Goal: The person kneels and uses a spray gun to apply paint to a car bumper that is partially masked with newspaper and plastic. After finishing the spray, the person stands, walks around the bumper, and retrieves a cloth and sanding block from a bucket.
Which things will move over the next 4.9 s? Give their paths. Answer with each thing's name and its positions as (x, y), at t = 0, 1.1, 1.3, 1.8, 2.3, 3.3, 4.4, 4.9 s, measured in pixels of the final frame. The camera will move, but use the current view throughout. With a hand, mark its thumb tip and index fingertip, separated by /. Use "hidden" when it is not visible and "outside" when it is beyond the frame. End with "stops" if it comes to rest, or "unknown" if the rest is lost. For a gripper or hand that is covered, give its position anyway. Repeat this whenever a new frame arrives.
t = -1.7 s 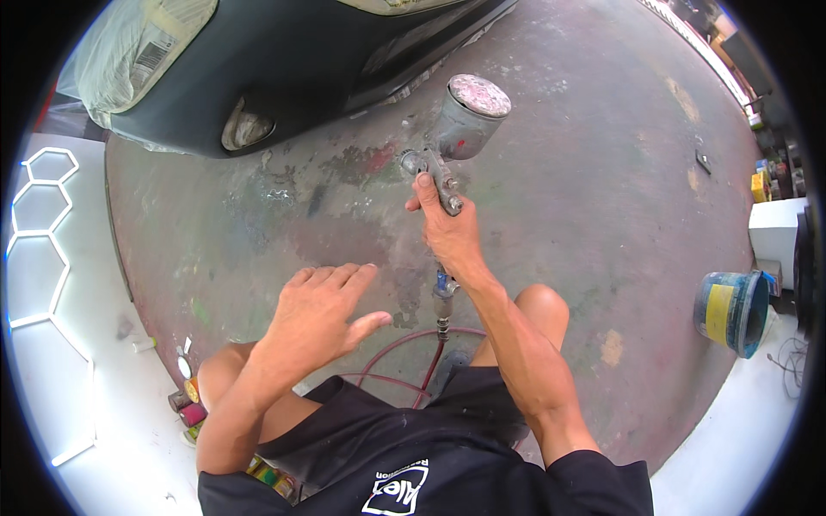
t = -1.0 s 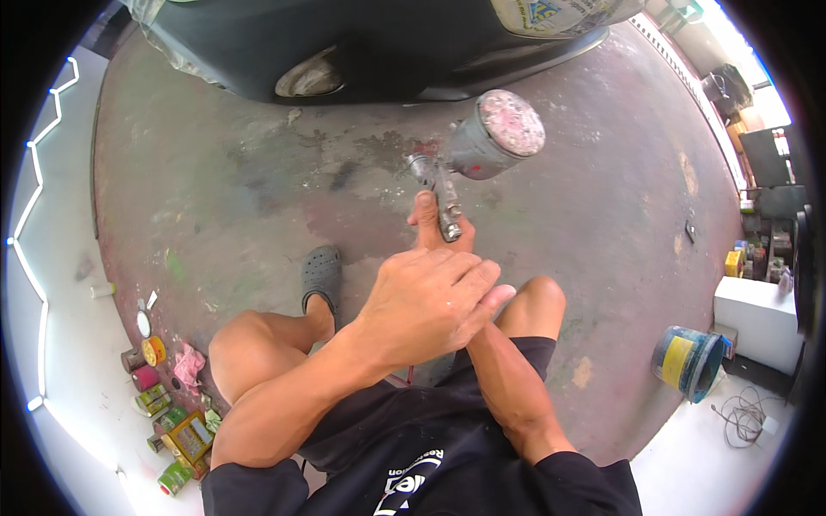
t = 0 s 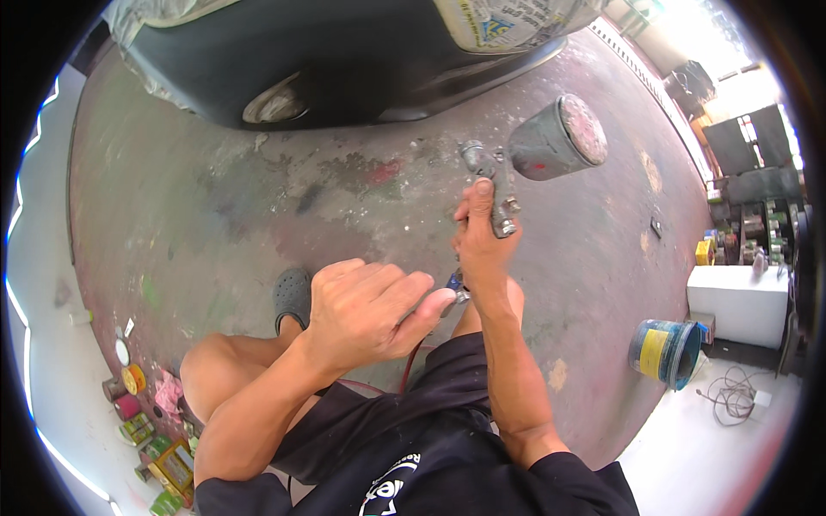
metal spray gun with paint cup and red hose: (503, 174) (581, 159) (611, 130) (595, 131) (591, 50) outside (572, 60) (470, 90)
left hand: (434, 291)/(423, 291) (424, 289)/(412, 300) (425, 283)/(418, 294) (429, 294)/(420, 303) (434, 278)/(419, 288) (410, 256)/(383, 274) (406, 312)/(385, 317) (407, 313)/(373, 321)
right hand: (481, 181)/(464, 196) (572, 154)/(537, 172) (621, 130)/(560, 138) (588, 116)/(558, 143) (579, 22)/(531, 61) unknown

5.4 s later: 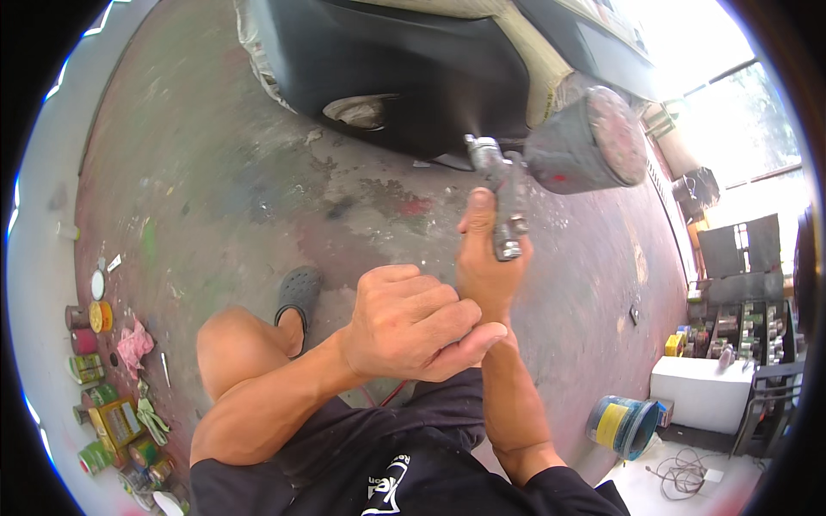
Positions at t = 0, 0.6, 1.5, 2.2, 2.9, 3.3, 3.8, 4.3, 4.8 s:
metal spray gun with paint cup and red hose: (510, 181) (465, 203) (548, 220) (579, 217) (587, 156) (572, 129) (599, 134) (669, 139) (702, 175)
left hand: (490, 324)/(459, 325) (431, 458)/(367, 496) (430, 467)/outside (447, 328)/(482, 314) (448, 318)/(483, 304) (443, 312)/(475, 301) (444, 312)/(472, 300) (454, 310)/(482, 298) (465, 316)/(496, 305)
right hand: (475, 191)/(467, 210) (433, 219)/(442, 221) (520, 224)/(508, 226) (563, 214)/(536, 209) (568, 150)/(536, 165) (550, 117)/(516, 134) (585, 120)/(541, 133) (670, 124)/(622, 130) (706, 162)/(667, 163)

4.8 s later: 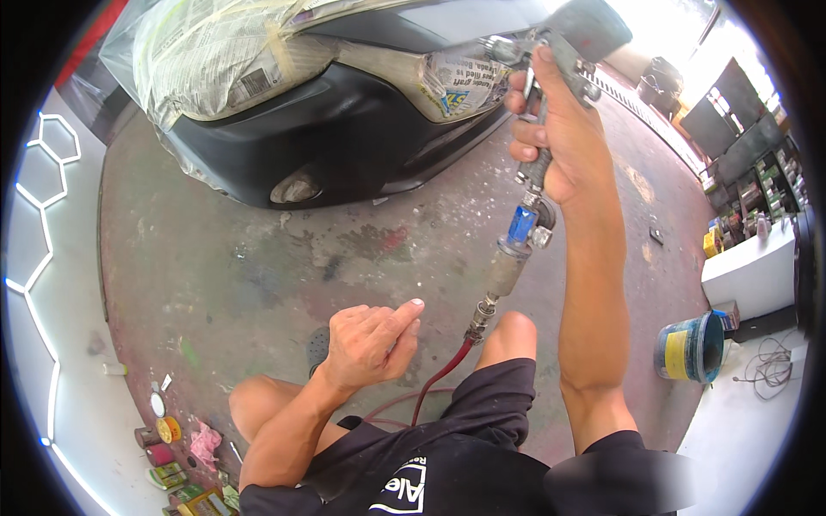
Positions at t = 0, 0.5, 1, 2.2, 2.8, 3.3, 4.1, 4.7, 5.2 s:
metal spray gun with paint cup and red hose: (555, 62) (562, 126) (512, 167) (466, 227) (462, 239) (375, 280) (237, 284) (178, 241) (164, 227)
right hand: (542, 47)/(516, 81) (553, 122)/(522, 142) (497, 167)/(482, 190) (449, 228)/(441, 244) (442, 244)/(433, 262) (351, 299)/(364, 287) (361, 389)/(375, 370) (465, 372)/(467, 383) (446, 377)/(454, 387)

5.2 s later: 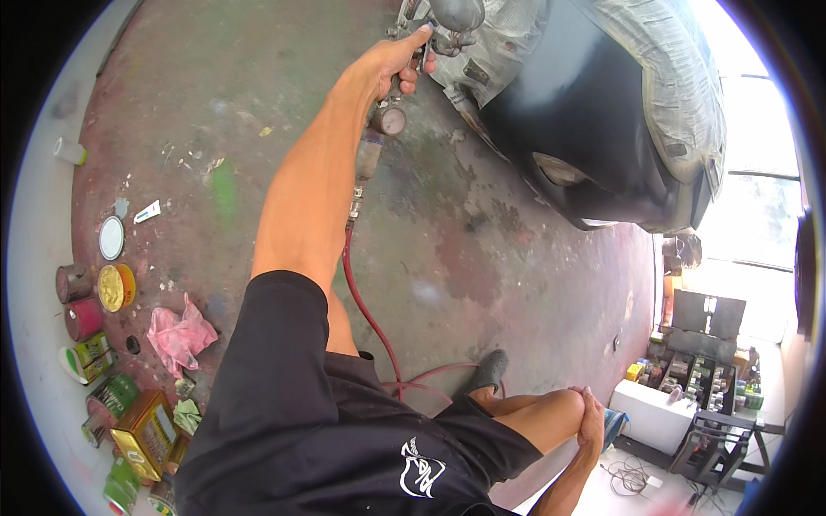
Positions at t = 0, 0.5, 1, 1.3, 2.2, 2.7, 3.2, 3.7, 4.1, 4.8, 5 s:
metal spray gun with paint cup and red hose: (423, 36) (407, 99) (486, 178) (500, 195) (541, 233) (497, 210) (456, 156) (458, 163) (440, 127) (535, 216) (567, 250)
left hand: (430, 27)/(433, 59) (412, 102)/(413, 125) (494, 186)/(485, 204) (511, 203)/(501, 216) (561, 229)/(542, 236) (511, 216)/(496, 225) (466, 163)/(455, 177) (470, 167)/(457, 183) (448, 133)/(436, 151) (553, 216)/(531, 224) (586, 244)/(562, 244)
right hand: (589, 388)/(571, 392) (585, 382)/(573, 393) (584, 385)/(565, 392) (586, 391)/(567, 401) (594, 373)/(577, 393) (562, 331)/(554, 345) stops

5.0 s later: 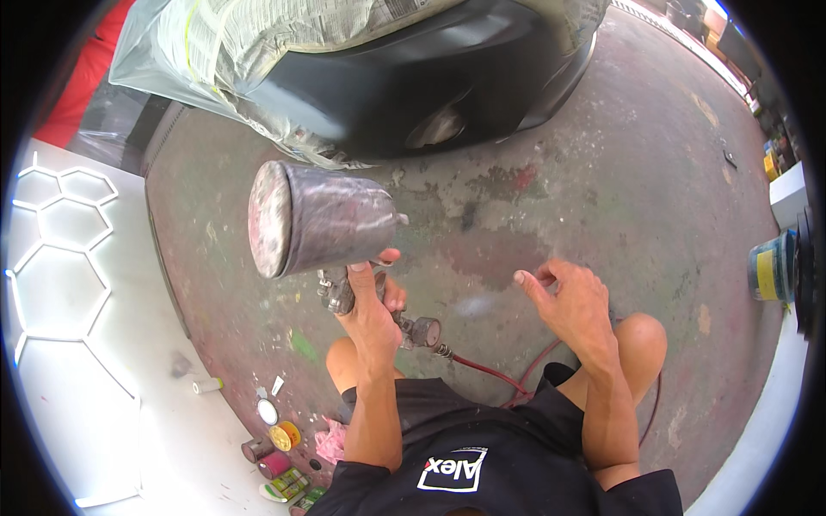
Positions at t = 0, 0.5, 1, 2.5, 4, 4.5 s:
metal spray gun with paint cup and red hose: (346, 268) (332, 220) (215, 123) (349, 271) (371, 321) (376, 325)
left hand: (342, 254)/(367, 252) (347, 223)/(362, 227) (216, 124)/(244, 146) (360, 271)/(366, 277) (398, 344)/(389, 337) (382, 323)/(381, 334)
right hand: (522, 278)/(543, 284) (526, 276)/(546, 281) (522, 275)/(541, 280) (559, 252)/(566, 264) (519, 279)/(537, 278) (531, 282)/(548, 285)

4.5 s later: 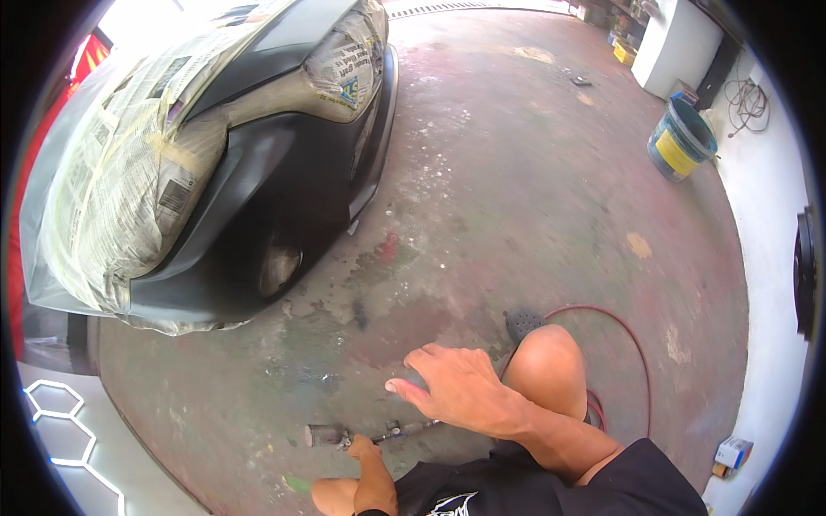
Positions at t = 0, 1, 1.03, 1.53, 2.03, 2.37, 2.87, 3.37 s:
left hand: (351, 434)/(357, 442) (455, 461)/(433, 468) (461, 475)/(438, 483) outside (649, 477)/(639, 479) (706, 464)/(690, 455) unknown
right hand: (395, 387)/(421, 373) (523, 372)/(530, 365) (549, 379)/(554, 371) (645, 347)/(648, 343) (727, 274)/(716, 275) (780, 311)/(751, 308) unknown

